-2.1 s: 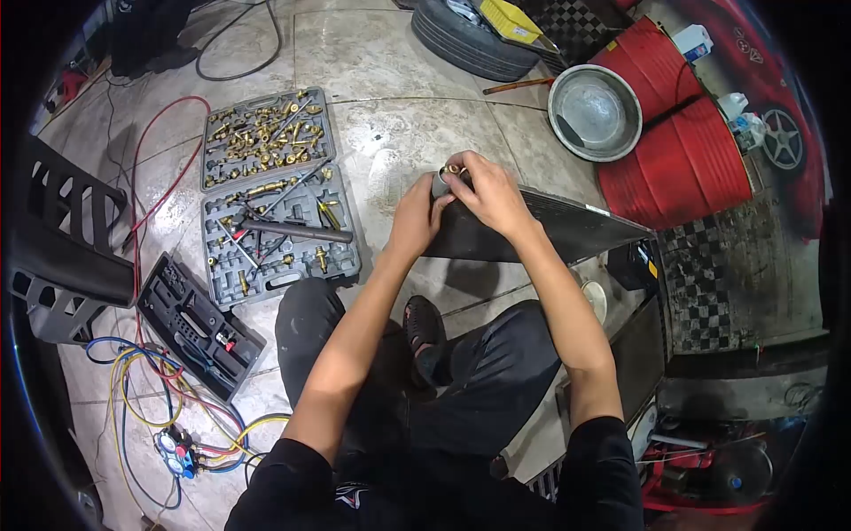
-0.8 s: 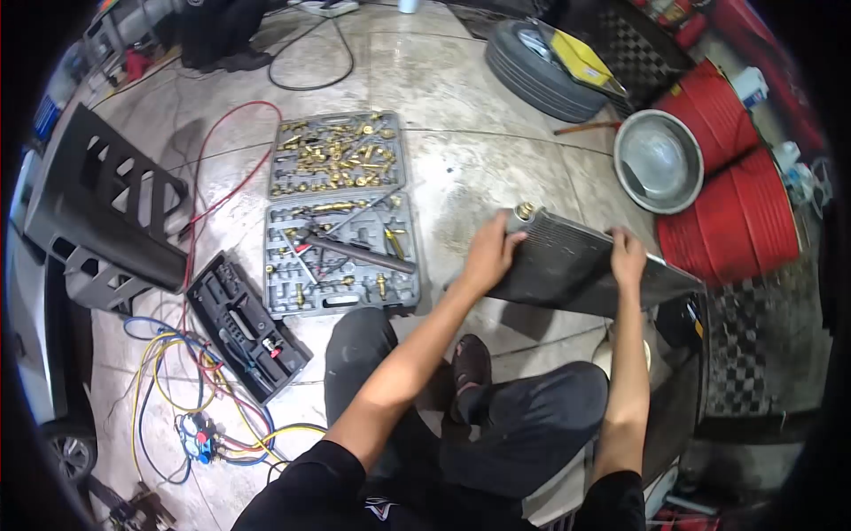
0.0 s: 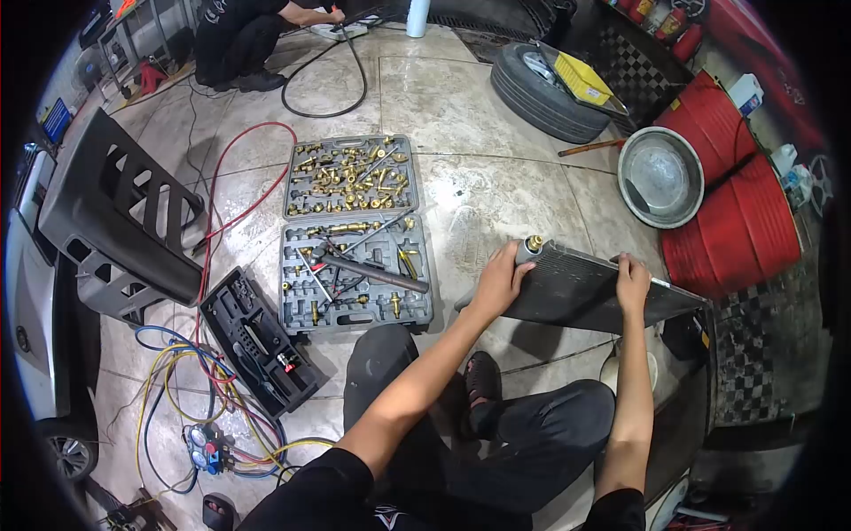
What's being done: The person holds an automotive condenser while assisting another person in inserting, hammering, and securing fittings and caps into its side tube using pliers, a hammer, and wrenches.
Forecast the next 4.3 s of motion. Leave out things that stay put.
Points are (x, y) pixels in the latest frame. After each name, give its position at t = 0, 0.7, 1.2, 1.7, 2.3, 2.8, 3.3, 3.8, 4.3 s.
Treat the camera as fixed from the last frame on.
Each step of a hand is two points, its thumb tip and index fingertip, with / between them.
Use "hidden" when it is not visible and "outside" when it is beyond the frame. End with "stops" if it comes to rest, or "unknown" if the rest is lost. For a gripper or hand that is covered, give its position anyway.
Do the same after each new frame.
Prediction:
left hand: (531, 265)/(521, 248) (529, 257)/(519, 240) (530, 261)/(520, 244) (530, 262)/(519, 241) (529, 261)/(520, 243) (531, 261)/(523, 250) (546, 264)/(536, 256) stops
right hand: (624, 253)/(617, 261) (623, 249)/(616, 257) (624, 251)/(616, 259) (623, 253)/(619, 262) (622, 257)/(625, 263) (621, 258)/(624, 263) (621, 263)/(623, 262) (620, 266)/(620, 263) (624, 296)/(624, 290)

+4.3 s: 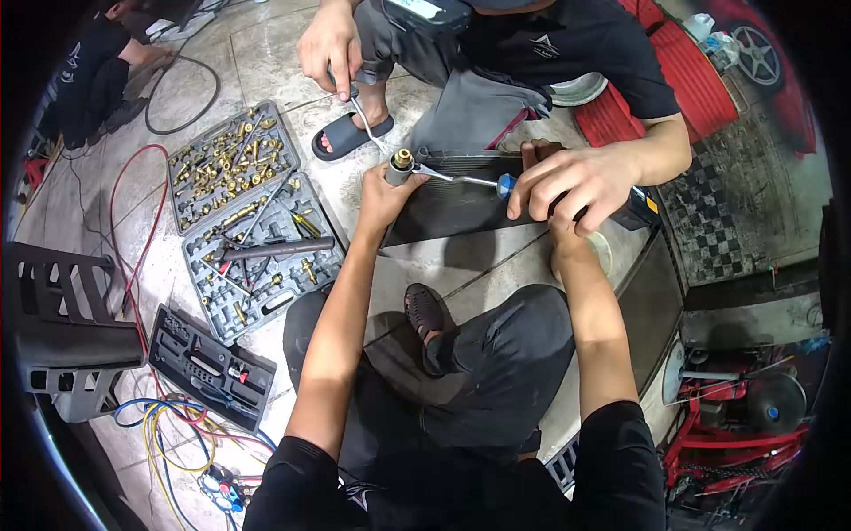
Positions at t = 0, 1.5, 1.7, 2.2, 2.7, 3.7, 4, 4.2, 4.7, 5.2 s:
right hand: (541, 182)/(539, 176) (526, 145)/(532, 150) (524, 146)/(530, 147) (522, 155)/(528, 145) (531, 166)/(535, 156) (527, 144)/(531, 154) stops

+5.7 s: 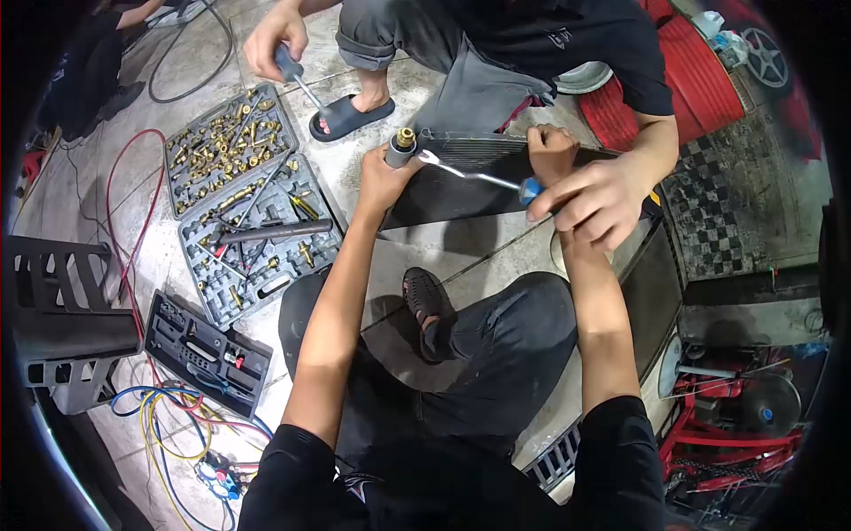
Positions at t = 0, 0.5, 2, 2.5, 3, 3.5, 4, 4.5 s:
right hand: (532, 128)/(536, 137) (527, 127)/(534, 117) (530, 126)/(531, 130) (528, 126)/(532, 130) (528, 126)/(532, 130) (529, 125)/(531, 127) (528, 125)/(531, 127) (533, 134)/(534, 138)

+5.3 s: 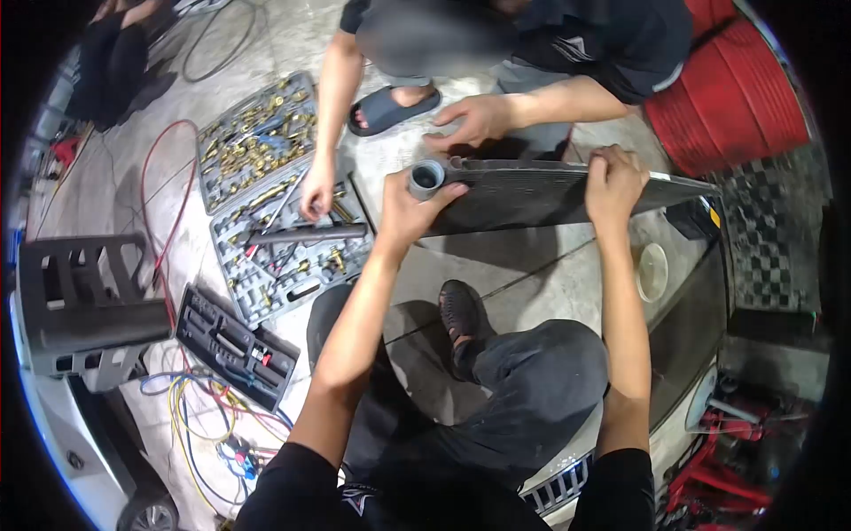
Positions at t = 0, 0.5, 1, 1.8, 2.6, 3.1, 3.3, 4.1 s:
dark finned automotive condenser: (535, 195) (542, 200) (538, 210) (510, 229) (521, 225) (524, 217) (519, 211) (526, 207)
left hand: (463, 188)/(447, 180) (465, 192)/(447, 185) (467, 201)/(447, 195) (466, 208)/(445, 183) (474, 205)/(444, 173) (469, 201)/(453, 187) (468, 194)/(452, 179) (465, 183)/(447, 179)

